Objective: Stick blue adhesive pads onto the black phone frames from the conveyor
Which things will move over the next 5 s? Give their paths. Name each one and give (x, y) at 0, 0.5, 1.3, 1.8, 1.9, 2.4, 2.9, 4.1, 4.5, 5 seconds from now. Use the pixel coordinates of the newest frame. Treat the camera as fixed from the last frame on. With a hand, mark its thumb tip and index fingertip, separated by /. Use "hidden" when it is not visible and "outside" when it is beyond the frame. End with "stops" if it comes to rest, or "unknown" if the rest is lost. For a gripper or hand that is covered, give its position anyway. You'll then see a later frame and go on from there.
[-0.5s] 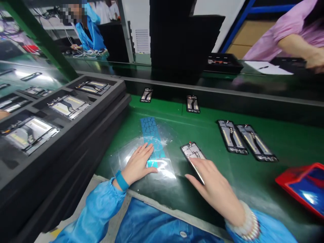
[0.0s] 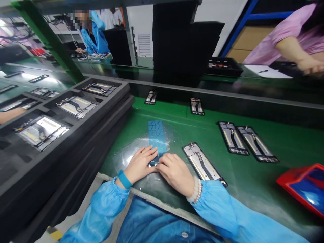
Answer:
black phone frame: (204, 164) (204, 164) (204, 164) (192, 181) (193, 189) (192, 199) (192, 200) (195, 200) (199, 202) (198, 201)
blue adhesive pad: (156, 161) (184, 184) (190, 180) (215, 173) (215, 182) (194, 177) (194, 177) (194, 179) stops
left hand: (160, 169)/(160, 152) (185, 179)/(186, 179) (187, 172)/(188, 175) (188, 166)/(180, 153) (190, 169)/(183, 155) (192, 178)/(189, 161) (191, 179)/(189, 162) (195, 177)/(197, 170) (194, 181)/(191, 170) (192, 182)/(189, 165)
right hand: (158, 166)/(159, 168) (186, 176)/(186, 182) (195, 183)/(194, 191) (198, 198)/(215, 176) (210, 198)/(213, 188) (200, 176)/(201, 184) (199, 176)/(200, 183) (203, 180)/(201, 185) (202, 183)/(209, 188) (205, 185)/(199, 171)

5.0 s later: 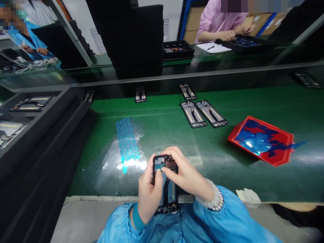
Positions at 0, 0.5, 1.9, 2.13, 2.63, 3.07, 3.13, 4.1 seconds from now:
black phone frame: (166, 184) (166, 181) (166, 182) (163, 182) (159, 183) (162, 179) (163, 180) (160, 175)
blue adhesive pad: (159, 167) (160, 166) (163, 164) (160, 161) (158, 161) (156, 160) hidden hidden
left hand: (158, 169)/(155, 154) (157, 167)/(153, 152) (159, 168)/(157, 151) (157, 167)/(156, 151) (157, 169)/(156, 153) (154, 166)/(153, 151) (156, 167)/(154, 152) (156, 156)/(156, 149)
right hand: (167, 168)/(159, 157) (167, 162)/(159, 155) (168, 161)/(170, 151) (168, 163)/(166, 154) (161, 165)/(159, 165) (164, 164)/(161, 161) (162, 165)/(159, 162) (285, 136)/(276, 132)

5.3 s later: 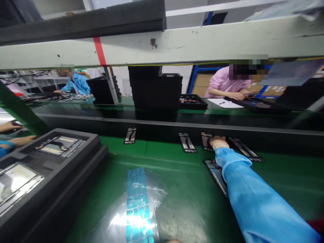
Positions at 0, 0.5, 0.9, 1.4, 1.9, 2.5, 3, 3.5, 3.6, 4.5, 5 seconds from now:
black phone frame: (208, 140) (214, 142) (219, 144) (227, 146) stops
black phone frame: (187, 142) (189, 164) (191, 192) outside outside outside outside outside outside outside outside
clear sheet of blue pads: (140, 205) (140, 205) (140, 205) (140, 205) (138, 206) (138, 201) (134, 210) stops

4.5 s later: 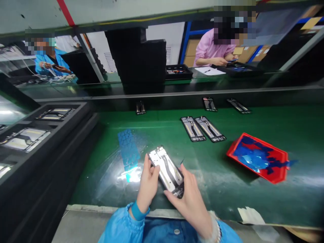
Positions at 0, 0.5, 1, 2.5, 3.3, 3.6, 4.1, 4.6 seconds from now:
black phone frame: (167, 172) (170, 193) (169, 193) (172, 194) (174, 190) (173, 189) (172, 190) (174, 192)
blue adhesive pad: (163, 171) (165, 171) (164, 171) (166, 174) (166, 175) (165, 175) (165, 177) (168, 176)
left hand: (158, 163)/(149, 153) (164, 176)/(161, 160) (165, 176)/(162, 161) (166, 180)/(162, 164) (166, 183)/(160, 166) (164, 182)/(157, 164) (165, 175)/(165, 169) (163, 176)/(159, 158)
right hand: (171, 186)/(182, 163) (170, 169)/(171, 176) (168, 168)/(169, 175) (171, 170)/(172, 177) (172, 171)/(174, 173) (170, 171)/(173, 158) (172, 175)/(174, 166) (172, 176)/(176, 165)

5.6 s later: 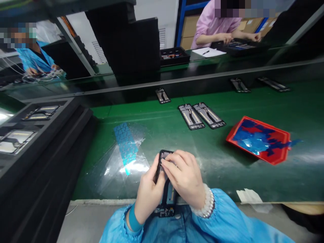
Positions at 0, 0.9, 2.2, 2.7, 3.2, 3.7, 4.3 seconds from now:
black phone frame: (167, 184) (159, 177) (157, 94) (156, 97) stops
black phone frame: (163, 96) (163, 96) (163, 96) (167, 86) (163, 153) (169, 152) (169, 152)
left hand: (162, 170)/(159, 153) (151, 162)/(147, 151) (135, 166)/(136, 159) (123, 167)/(127, 163) (133, 179)/(128, 159) (126, 171)/(129, 165) (132, 171)/(136, 165)

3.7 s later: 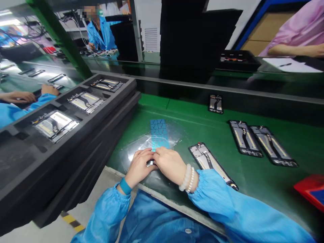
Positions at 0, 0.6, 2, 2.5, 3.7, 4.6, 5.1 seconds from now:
black phone frame: (213, 166) (213, 166) (213, 201) (214, 204) (216, 203) (220, 207) (217, 204)
blue adhesive pad: hidden (181, 168) (208, 177) (207, 179) (207, 182) (209, 187) (210, 183)
left hand: (156, 163)/(160, 158) (172, 168)/(175, 164) (204, 181)/(202, 165) (206, 183)/(204, 166) (206, 181)/(206, 176) (207, 187)/(208, 178) (204, 181)/(206, 170)
right hand: (155, 160)/(154, 160) (190, 169)/(186, 176) (215, 178)/(213, 184) (213, 179)/(213, 186) (217, 185)/(214, 189) (218, 185)/(228, 170) (222, 190)/(225, 178)

